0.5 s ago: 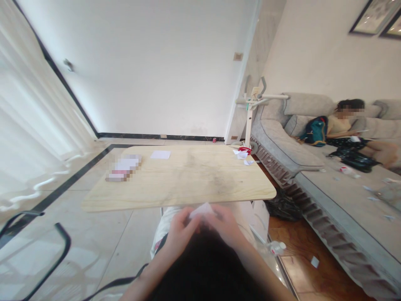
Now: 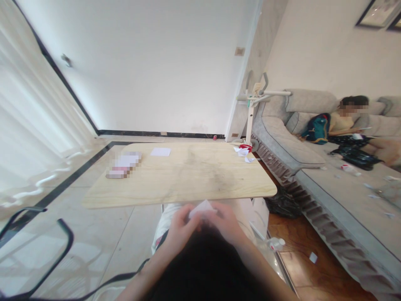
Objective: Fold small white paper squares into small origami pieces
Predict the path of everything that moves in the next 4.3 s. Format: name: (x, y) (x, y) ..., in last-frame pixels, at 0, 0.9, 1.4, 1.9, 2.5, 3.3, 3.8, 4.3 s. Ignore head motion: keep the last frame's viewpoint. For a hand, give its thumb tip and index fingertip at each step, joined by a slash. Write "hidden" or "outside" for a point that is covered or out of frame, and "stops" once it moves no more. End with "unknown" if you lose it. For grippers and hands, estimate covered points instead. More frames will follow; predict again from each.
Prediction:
small white folded origami paper: (203, 208) (201, 208) (204, 212) (203, 216) (204, 218) (203, 220) (203, 217) (199, 216)
left hand: (201, 211)/(202, 220) (201, 210)/(204, 215) (203, 216)/(204, 223) (202, 220)/(207, 221) (203, 222)/(207, 222) (206, 222)/(207, 228) (200, 218)/(204, 220) (202, 218)/(203, 225)
right hand: (205, 212)/(204, 217) (209, 205)/(207, 217) (213, 207)/(213, 216) (211, 216)/(208, 219) (209, 217)/(210, 222) (211, 215)/(207, 220) (209, 221)/(204, 216) (209, 217)/(204, 216)

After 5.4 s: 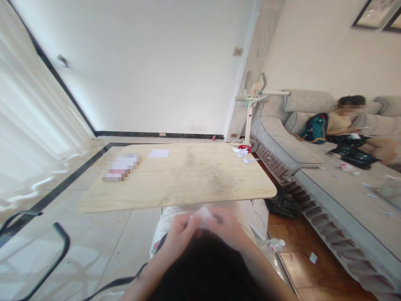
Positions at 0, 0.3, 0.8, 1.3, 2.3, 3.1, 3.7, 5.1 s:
left hand: (199, 214)/(200, 235) (201, 216)/(201, 234) (199, 213)/(199, 235) (197, 212)/(196, 236) (202, 221)/(201, 234) (204, 219)/(203, 235) (203, 219)/(203, 234) (196, 216)/(193, 240)
right hand: (204, 219)/(206, 225) (205, 218)/(205, 226) (204, 216)/(207, 228) (205, 217)/(210, 229) (206, 219)/(210, 230) (207, 218)/(212, 227) (208, 224)/(208, 229) (207, 217)/(213, 233)

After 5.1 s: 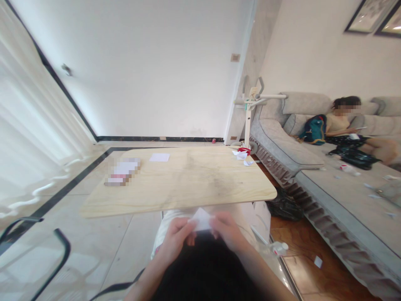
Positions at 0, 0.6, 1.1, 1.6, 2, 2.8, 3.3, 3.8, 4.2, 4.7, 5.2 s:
left hand: (197, 219)/(194, 243) (194, 220)/(193, 241) (201, 227)/(204, 248) (200, 223)/(202, 244) (200, 222)/(197, 240) (203, 227)/(197, 245) (203, 224)/(200, 243) (202, 224)/(199, 243) (202, 224)/(201, 245) (198, 222)/(197, 242) (195, 222)/(192, 238)
right hand: (208, 220)/(214, 235) (205, 223)/(210, 238) (200, 231)/(203, 245) (202, 226)/(208, 242) (202, 224)/(209, 240) (202, 229)/(209, 242) (202, 225)/(207, 243) (204, 225)/(207, 244) (205, 225)/(207, 246) stops

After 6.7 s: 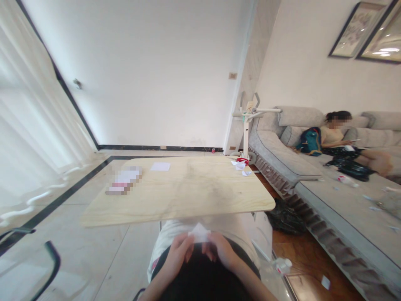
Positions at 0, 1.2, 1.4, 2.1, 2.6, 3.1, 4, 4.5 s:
small white folded origami paper: (199, 233) (201, 238) (201, 238) (203, 238) (203, 240) stops
left hand: (194, 233)/(191, 252) (203, 241)/(201, 261) (203, 241)/(203, 261) (201, 240)/(198, 257) (201, 241)/(197, 258) (201, 242)/(197, 259) (201, 240)/(196, 254) (202, 242)/(197, 255)
right hand: (207, 232)/(204, 254) (203, 244)/(200, 253) (203, 246)/(200, 251) (203, 244)/(202, 244) (202, 244)/(203, 249) (204, 247)/(204, 252) (202, 241)/(202, 246) (203, 242)/(205, 247)

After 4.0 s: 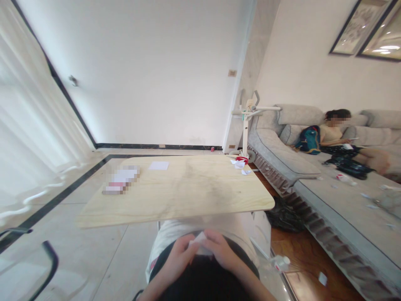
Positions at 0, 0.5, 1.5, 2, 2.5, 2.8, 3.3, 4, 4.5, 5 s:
small white folded origami paper: (201, 242) (202, 242) (201, 243) (202, 244) (200, 239) (199, 239) (199, 237) (198, 234) (198, 235) (198, 229)
left hand: (200, 241)/(195, 254) (201, 242)/(196, 255) (199, 241)/(195, 255) (198, 241)/(196, 255) (196, 237)/(192, 252) (194, 235)/(191, 250) (195, 235)/(191, 252) (190, 231)/(186, 248) (191, 232)/(187, 247) (190, 229)/(187, 244)
right hand: (201, 242)/(201, 246) (202, 242)/(204, 247) (201, 241)/(204, 246) (199, 249)/(202, 255) (201, 241)/(203, 252) (202, 237)/(205, 255) (204, 235)/(207, 252) (205, 233)/(208, 251) (205, 233)/(208, 247) (205, 230)/(206, 228)

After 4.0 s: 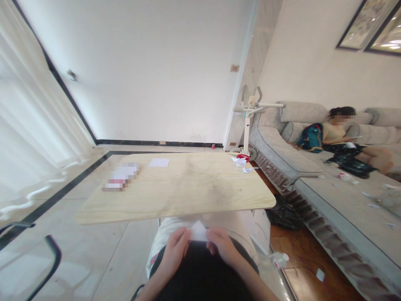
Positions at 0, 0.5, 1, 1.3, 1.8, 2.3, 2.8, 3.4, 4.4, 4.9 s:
small white folded origami paper: (198, 232) (199, 232) (198, 226) (199, 228) (197, 226) (199, 200) (194, 150) (199, 147) (199, 179) (197, 181)
left hand: (190, 229)/(186, 245) (192, 229)/(188, 244) (191, 226)/(188, 241) (192, 227)/(189, 241) (195, 227)/(191, 240) (198, 202)/(197, 209) (193, 154)/(191, 161) (199, 149)/(197, 154) (200, 181)/(202, 183) (198, 185)/(198, 186)
right hand: (206, 231)/(209, 248) (206, 231)/(209, 244) (205, 227)/(207, 226) (205, 227)/(209, 236) (204, 225)/(208, 235) (200, 202)/(201, 215) (196, 153)/(199, 165) (200, 148)/(199, 156) (202, 181)/(198, 185) (200, 181)/(196, 187)

